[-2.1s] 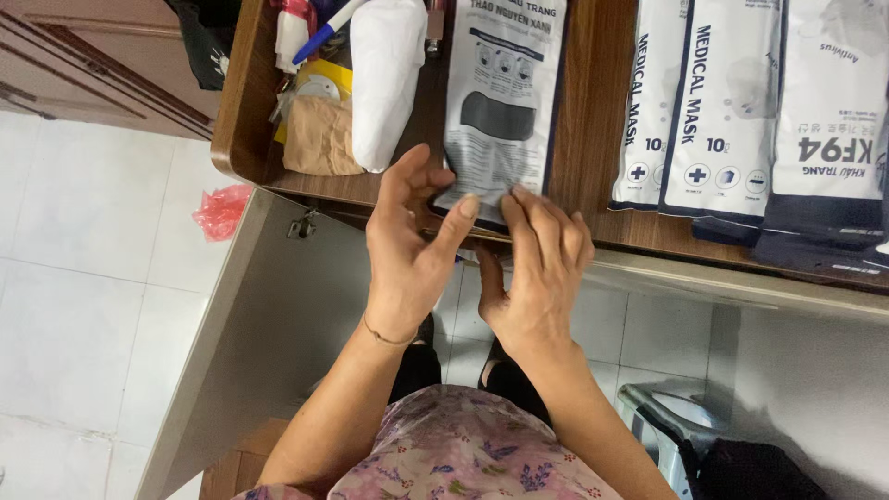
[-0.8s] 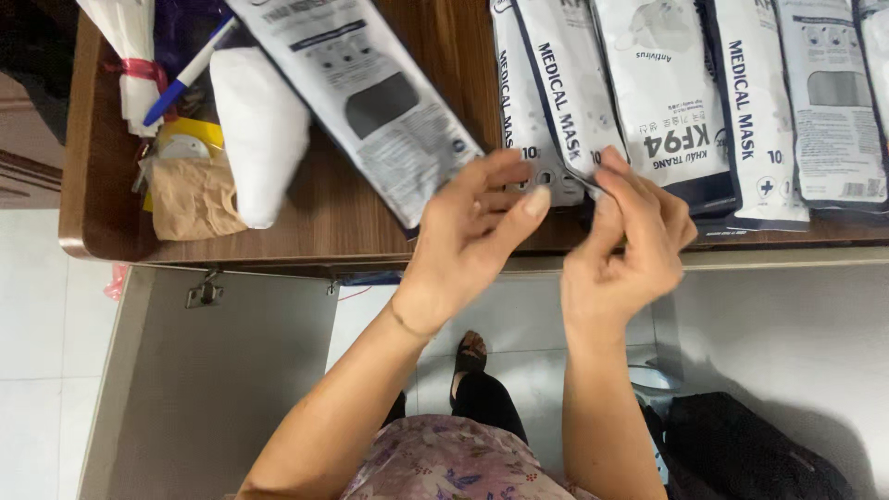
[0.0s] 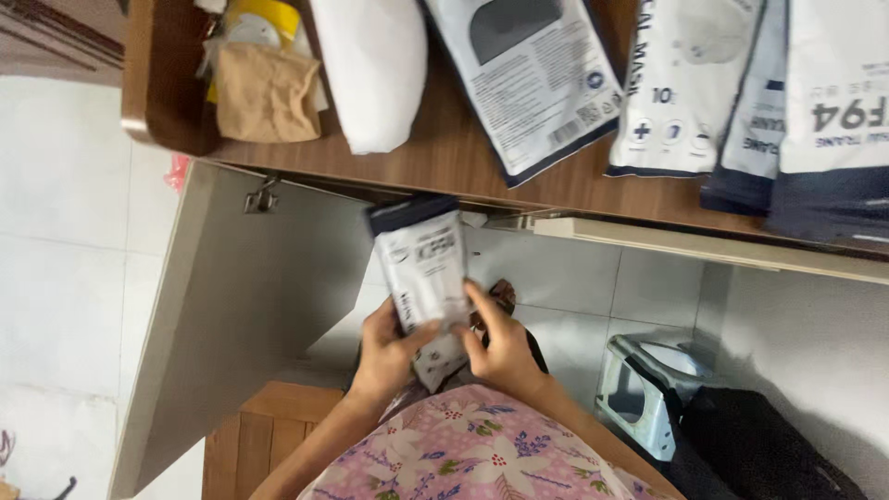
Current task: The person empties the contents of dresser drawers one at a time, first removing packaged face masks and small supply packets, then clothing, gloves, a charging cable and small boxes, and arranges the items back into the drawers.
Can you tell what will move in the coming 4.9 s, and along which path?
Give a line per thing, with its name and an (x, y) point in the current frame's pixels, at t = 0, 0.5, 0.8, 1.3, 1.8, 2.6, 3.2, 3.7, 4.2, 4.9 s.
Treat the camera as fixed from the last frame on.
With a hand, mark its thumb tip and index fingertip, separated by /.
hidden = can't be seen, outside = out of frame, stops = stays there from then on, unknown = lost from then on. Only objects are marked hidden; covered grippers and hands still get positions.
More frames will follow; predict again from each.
white KF94 mask pack: (424, 289) (487, 268) hidden hidden hidden hidden hidden hidden hidden hidden
white KF94 mask pack: (838, 97) (838, 97) (838, 97) (838, 97) (838, 97) outside (606, 187) (479, 291) (453, 233) hidden
left hand: (436, 324)/(431, 298) (509, 201)/(504, 195) (482, 197)/(487, 195) (503, 199)/(502, 197) (508, 160)/(505, 140) (512, 201)/(506, 169) (599, 259)/(600, 238) (500, 351)/(505, 319) (441, 270)/(420, 211) (440, 144)/(438, 137)
right hand: (462, 327)/(471, 283) (475, 286)/(512, 233) (478, 227)/(503, 197) (475, 248)/(508, 186) (474, 235)/(513, 183) (778, 207)/outside (607, 403)/(650, 377) (520, 343)/(529, 341) (477, 235)/(475, 226) (456, 184)/(453, 169)

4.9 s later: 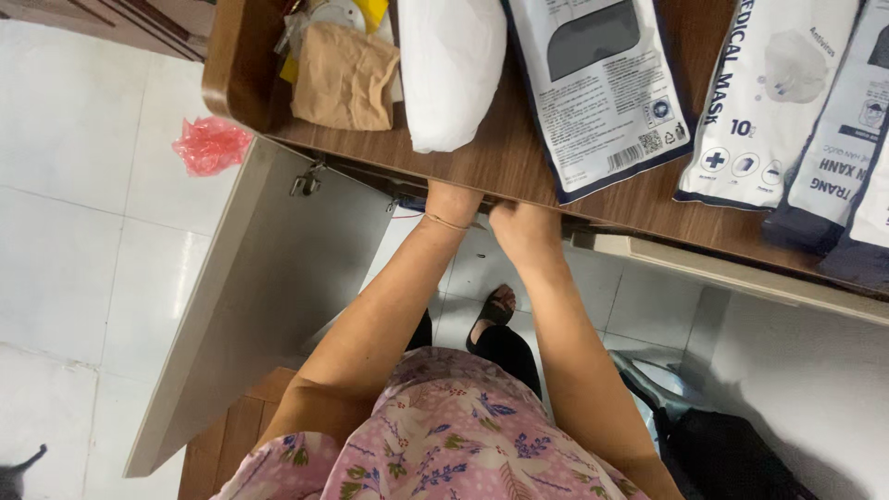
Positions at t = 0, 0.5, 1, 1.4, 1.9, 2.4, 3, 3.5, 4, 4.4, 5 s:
navy-edged mask pack with black mask picture: outside outside outside outside outside outside (540, 318) (499, 213) hidden hidden hidden
left hand: (487, 146)/(485, 138) (491, 145)/(483, 112) (486, 212)/(486, 189) (623, 364)/(626, 316) outside outside (566, 369)/(567, 325) (491, 240)/(480, 202) (447, 132)/(450, 124) (451, 173)/(454, 165) (568, 322)/(568, 303)
right hand: (501, 189)/(500, 173) (478, 191)/(487, 167) (483, 189)/(488, 173) (669, 360)/(674, 354) outside outside (579, 367)/(582, 356) (524, 215)/(524, 201) (488, 149)/(498, 127) (451, 141)/(461, 122) (561, 321)/(561, 292)

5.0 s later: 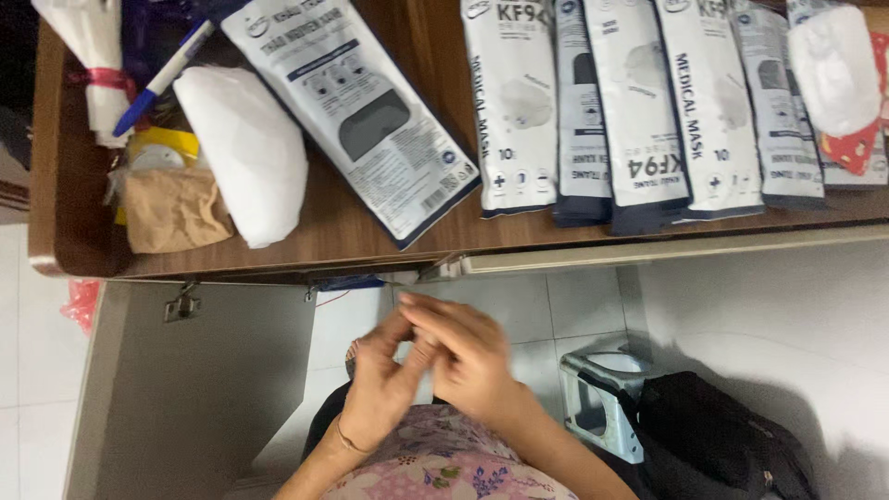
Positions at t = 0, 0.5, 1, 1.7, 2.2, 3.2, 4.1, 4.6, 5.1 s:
white KF94 mask pack: (511, 100) (516, 89) (513, 86) (535, 197) (438, 295) (385, 263) hidden hidden hidden
left hand: (438, 331)/(438, 316) (556, 164)/(501, 109) (541, 124)/(490, 85) (499, 331)/(490, 294) (341, 260)/(322, 224) (355, 251)/(333, 209) (318, 242)/(291, 221) (327, 256)/(303, 227) (341, 259)/(332, 241)
right hand: (427, 333)/(408, 307) (549, 222)/(566, 184) (537, 219)/(571, 173) (526, 295)/(531, 266) (442, 302)/(436, 290) (374, 260)/(391, 235) (357, 177)/(361, 167) (318, 190)/(322, 188) (325, 221)/(337, 205)

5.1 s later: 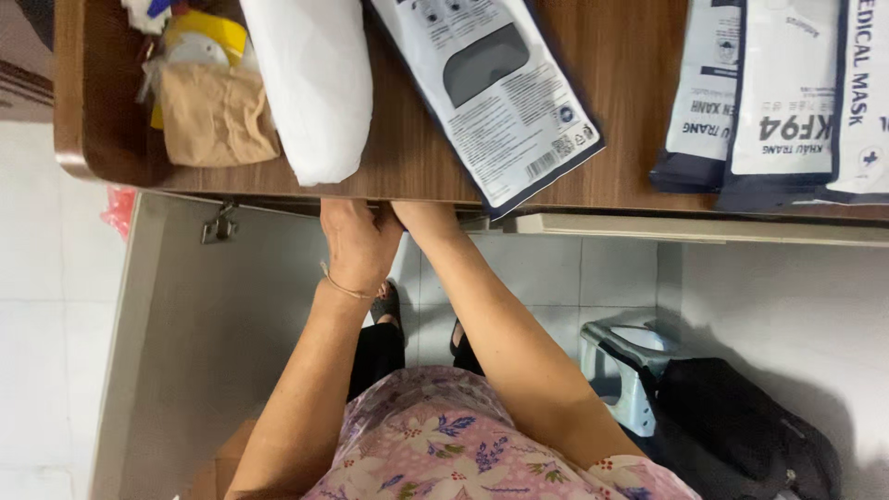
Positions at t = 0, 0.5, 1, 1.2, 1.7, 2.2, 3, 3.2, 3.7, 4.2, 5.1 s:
navy-edged mask pack with black mask picture: (489, 83) (489, 83) outside (409, 8) (425, 36) stops
stack of white folded masks: (313, 86) (313, 86) (269, 17) (276, 8) (383, 303) (404, 186) (398, 183) (402, 180) (407, 187) (399, 270) (299, 36)
left hand: (391, 200)/(383, 178) (443, 259)/(449, 241) (353, 111)/(261, 14) (310, 114)/(239, 8) (329, 317)/(336, 295) (368, 204)/(371, 197) (402, 214)/(355, 175) (405, 203)/(361, 168) (369, 186)/(376, 176) (378, 294)/(376, 259) (536, 223)/(531, 174)
right hand: (376, 155)/(390, 138) (545, 249)/(556, 215) (424, 189)/(437, 133) (423, 179)/(441, 124) (452, 321)/(451, 243) (433, 205)/(438, 177) (419, 207)/(445, 162) (431, 200)/(447, 164) (449, 205)/(444, 166) (440, 310)/(444, 286) (674, 162)/(789, 119)

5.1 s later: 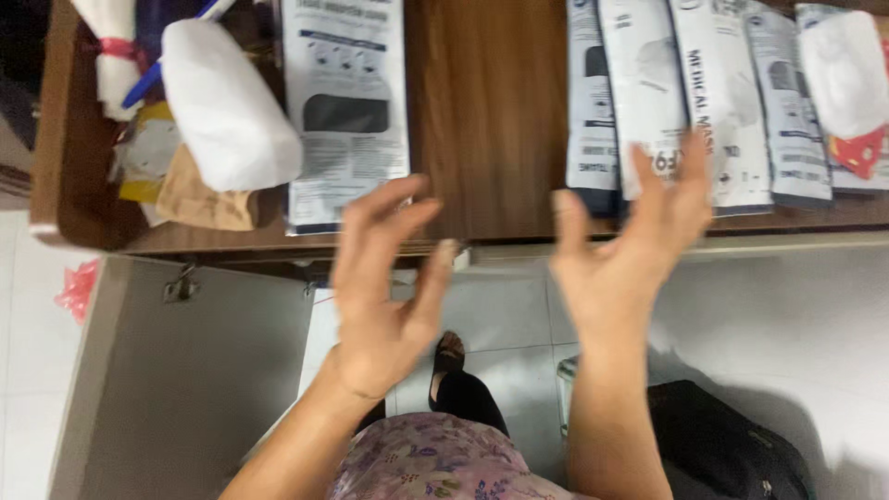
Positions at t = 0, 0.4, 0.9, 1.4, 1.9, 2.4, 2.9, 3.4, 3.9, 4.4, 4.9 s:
white KF94 mask pack: (725, 97) (739, 106) (424, 297) (401, 279) hidden hidden hidden hidden hidden hidden hidden
white KF94 mask pack: (643, 90) (643, 90) (643, 90) (643, 90) (643, 90) (643, 90) (643, 90) (668, 101) (707, 68) (391, 320) (366, 252)
left hand: (448, 247)/(433, 205) (689, 218)/(656, 169) (501, 355)/(490, 298) (413, 257)/(408, 243) (369, 215)/(361, 200) (388, 226)/(385, 216) (405, 246)/(401, 231) (636, 197)/(596, 135) (698, 129)/(664, 112) (426, 363)/(418, 335) (370, 273)/(351, 250)
right hand: (564, 191)/(633, 149) (743, 195)/(764, 174) (542, 360)/(592, 299) (438, 281)/(433, 260) (386, 250)/(409, 205) (394, 234)/(385, 214) (526, 272)/(533, 244) (629, 211)/(705, 171) (634, 212)/(678, 185) (463, 350)/(474, 351) (393, 242)/(394, 228)

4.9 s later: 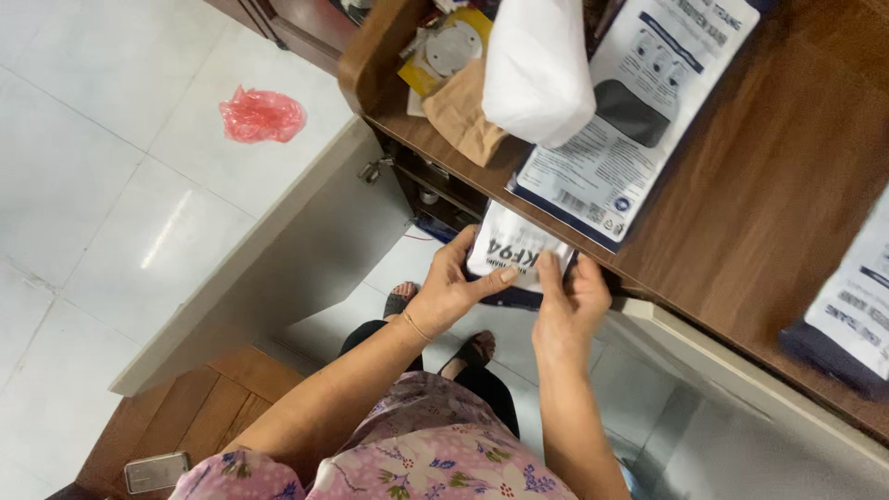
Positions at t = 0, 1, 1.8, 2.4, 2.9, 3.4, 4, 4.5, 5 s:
navy-edged mask pack with black mask picture: (850, 299) (850, 299) (850, 299) (850, 299) (850, 299) (850, 299) outside (874, 320) (500, 288)
left hand: (512, 276)/(505, 243) (522, 137)/(516, 125) (544, 224)/(528, 176) (520, 227)/(534, 190) (544, 217)/(555, 191) (515, 244)/(525, 218) (855, 334)/(816, 246) (775, 360)/(787, 301) (485, 351)/(482, 334)
right hand: (546, 259)/(553, 246) (551, 195)/(565, 183) (550, 157)/(554, 158) (546, 224)/(563, 202) (561, 205)/(582, 194) (537, 306)/(546, 283) (778, 358)/(824, 345) (775, 396)/(862, 392) (522, 343)/(519, 332)

